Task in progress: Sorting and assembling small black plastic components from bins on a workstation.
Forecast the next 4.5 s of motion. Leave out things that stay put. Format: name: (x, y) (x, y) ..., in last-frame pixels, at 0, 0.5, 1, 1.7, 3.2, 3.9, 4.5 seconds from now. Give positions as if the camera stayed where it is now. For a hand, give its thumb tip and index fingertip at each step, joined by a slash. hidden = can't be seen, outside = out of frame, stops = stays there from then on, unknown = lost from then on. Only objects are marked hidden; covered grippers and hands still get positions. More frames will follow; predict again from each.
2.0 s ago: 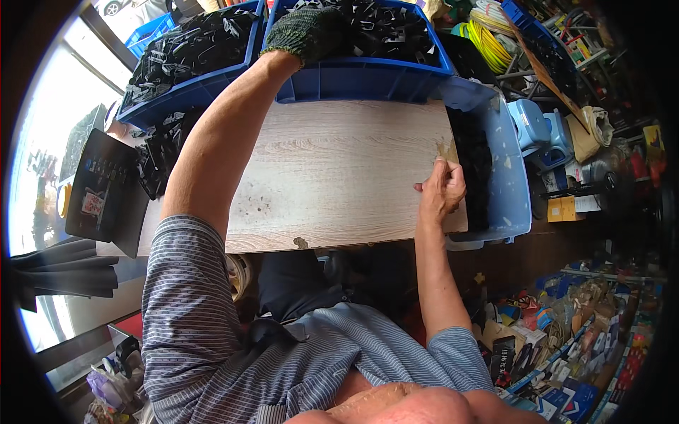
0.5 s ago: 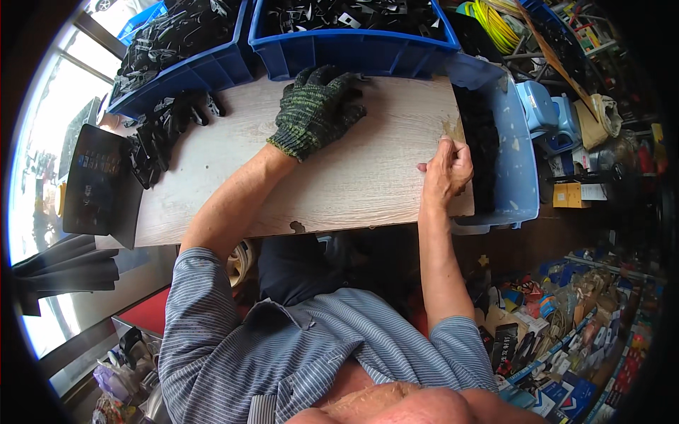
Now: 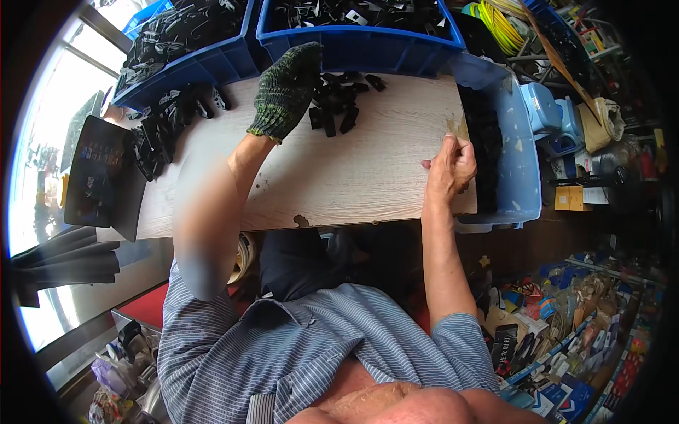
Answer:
handful of small black clips: hidden hidden hidden (334, 0) outside (364, 92) (335, 101)
left hand: (314, 73)/(318, 49) (298, 65)/(303, 56) (300, 72)/(305, 58) outside outside (365, 101)/(371, 76) (268, 94)/(273, 82)

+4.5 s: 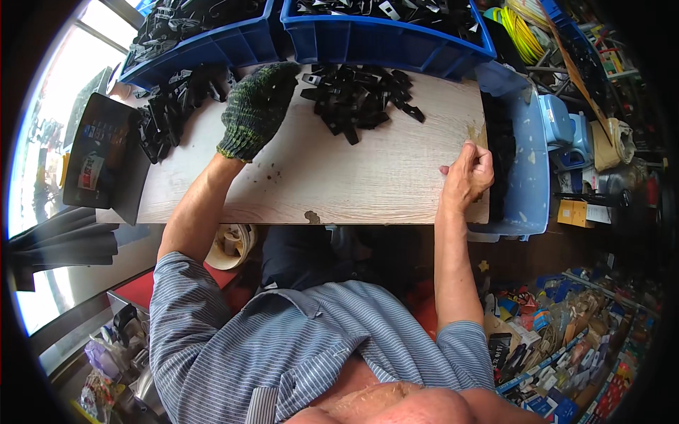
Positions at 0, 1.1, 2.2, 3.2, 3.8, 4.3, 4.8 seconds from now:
long black plastic piece: (235, 82) (235, 82) (235, 82) (235, 82) (235, 82) (235, 82) (256, 89)
left hand: (288, 81)/(294, 69) (291, 101)/(291, 95) (349, 129)/(353, 135) (349, 139)/(349, 133) (354, 148)/(350, 142) (355, 151)/(354, 138) (243, 92)/(243, 66)
right hand: (469, 141)/(463, 150) (475, 137)/(469, 143) (356, 142)/(358, 138) (353, 138)/(358, 141) (352, 141)/(359, 143) (376, 132)/(372, 146) (372, 133)/(361, 149)

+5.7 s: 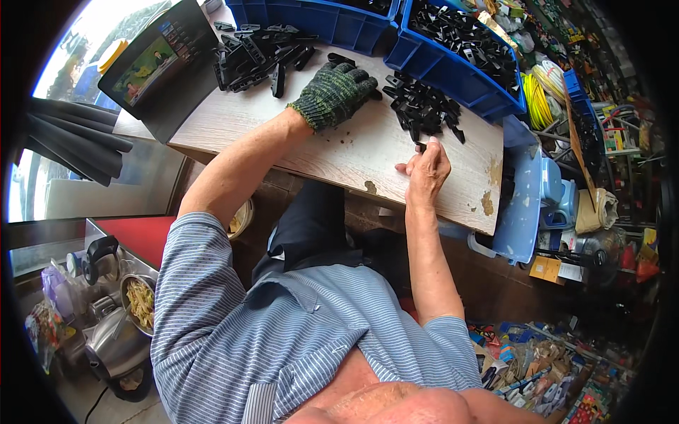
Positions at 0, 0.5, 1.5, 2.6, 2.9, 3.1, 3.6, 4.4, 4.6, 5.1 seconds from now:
long black plastic piece: (339, 59) (339, 59) (339, 59) (346, 75) (351, 78) (368, 96) (369, 109) (359, 107) (359, 107) (365, 106)
small black clip: (458, 135) (458, 135) (458, 135) (458, 135) (457, 130) (460, 133) (458, 149) (419, 138) (418, 138) (427, 155)
left hand: (365, 94)/(372, 89) (366, 97)/(371, 86) (425, 154)/(426, 141) (341, 71)/(341, 57) (348, 82)/(345, 78) (354, 102)/(365, 93) (363, 112)/(350, 106) (413, 140)/(414, 132) (414, 133)/(413, 131) (365, 110)/(355, 98)
right hand: (434, 138)/(416, 149) (435, 138)/(414, 147) (436, 145)/(428, 160) (480, 139)/(480, 145) (453, 131)/(462, 133) (458, 135)/(463, 140) (458, 142)/(457, 151) (419, 140)/(411, 154) (418, 141)/(409, 152) (433, 143)/(420, 156)

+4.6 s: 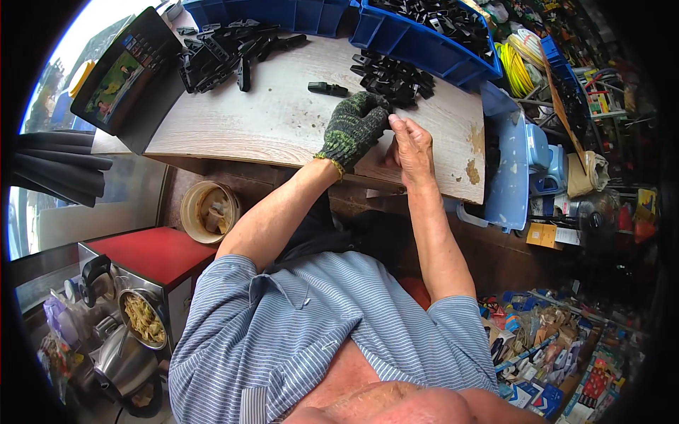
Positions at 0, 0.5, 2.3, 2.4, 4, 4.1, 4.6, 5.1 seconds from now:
small black clip: (390, 112) (401, 129) hidden hidden hidden hidden hidden hidden
long black plastic piece: (292, 42) (292, 42) (292, 42) (292, 42) (292, 42) (297, 47) (326, 74) (360, 109)
left hand: (388, 109)/(386, 107) (335, 92)/(324, 82) (403, 145)/(411, 124) (400, 143)/(408, 123) (360, 82)/(354, 56) (317, 48)/(312, 32) (332, 55)/(329, 36) (361, 110)/(357, 106)
right hand: (393, 116)/(385, 129) (408, 117)/(397, 132) (420, 126)/(416, 143) (419, 126)/(416, 143) (415, 116)/(402, 131) (413, 115)/(401, 130) (419, 118)/(408, 132) (429, 121)/(412, 132)

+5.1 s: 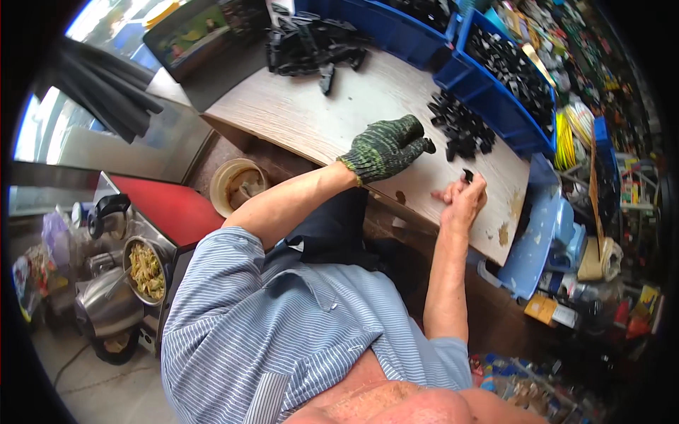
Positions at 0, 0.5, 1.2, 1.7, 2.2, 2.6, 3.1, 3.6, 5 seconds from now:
long black plastic piece: (426, 145) (454, 177) (455, 182) (482, 184) (504, 186) hidden hidden hidden hidden
left hand: (426, 145)/(422, 140) (446, 165)/(445, 161) (441, 176)/(449, 166) (450, 187)/(455, 172) (435, 161)/(436, 145) (429, 138)/(426, 122) (454, 140)/(450, 126) (439, 157)/(442, 145) (308, 81)/(302, 77)
right hand: (479, 173)/(462, 179) (472, 173)/(456, 180) (472, 176)/(456, 186) (464, 176)/(458, 189) (521, 189)/(505, 191) (469, 159)/(471, 168) (449, 145)/(454, 146) (448, 149)/(447, 147) (468, 160)/(455, 174)

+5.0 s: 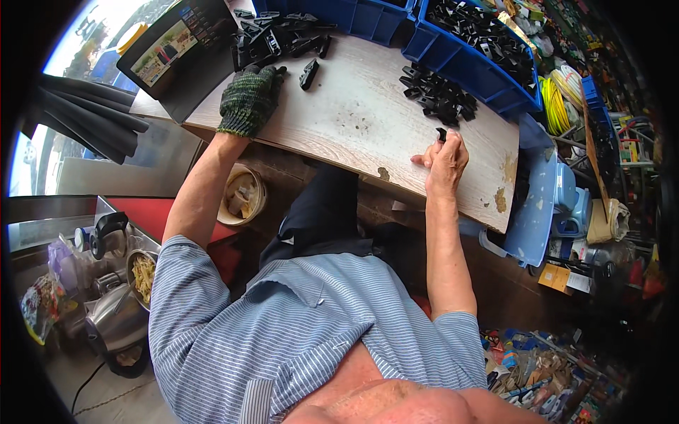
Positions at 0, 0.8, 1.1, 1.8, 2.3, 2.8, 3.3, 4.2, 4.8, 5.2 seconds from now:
long black plastic piece: (279, 73) (356, 111) (359, 105) (430, 144) (435, 149) hidden hidden hidden hidden hidden
long black plastic piece: (309, 74) (309, 74) (309, 74) (309, 74) (309, 74) (309, 74) (309, 74) (349, 84) (365, 74) (359, 83)
small black clip: hidden hidden hidden hidden hidden hidden hidden (452, 123) (455, 129) (435, 141)
left hand: (281, 76)/(275, 73) (350, 115)/(352, 101) (347, 114)/(344, 103) (416, 137)/(417, 132) (425, 137)/(428, 128) (446, 144)/(444, 130) (447, 141)/(447, 126) (338, 87)/(347, 80) (359, 84)/(363, 74) (417, 132)/(422, 115)
right hand: (452, 129)/(441, 146) (453, 130)/(442, 147) (452, 132)/(440, 144) (453, 136)/(439, 142) (451, 139)/(440, 141) (458, 141)/(451, 156) (453, 137)/(448, 150) (465, 128)/(468, 132) (457, 127)/(456, 132) (442, 139)/(440, 147)

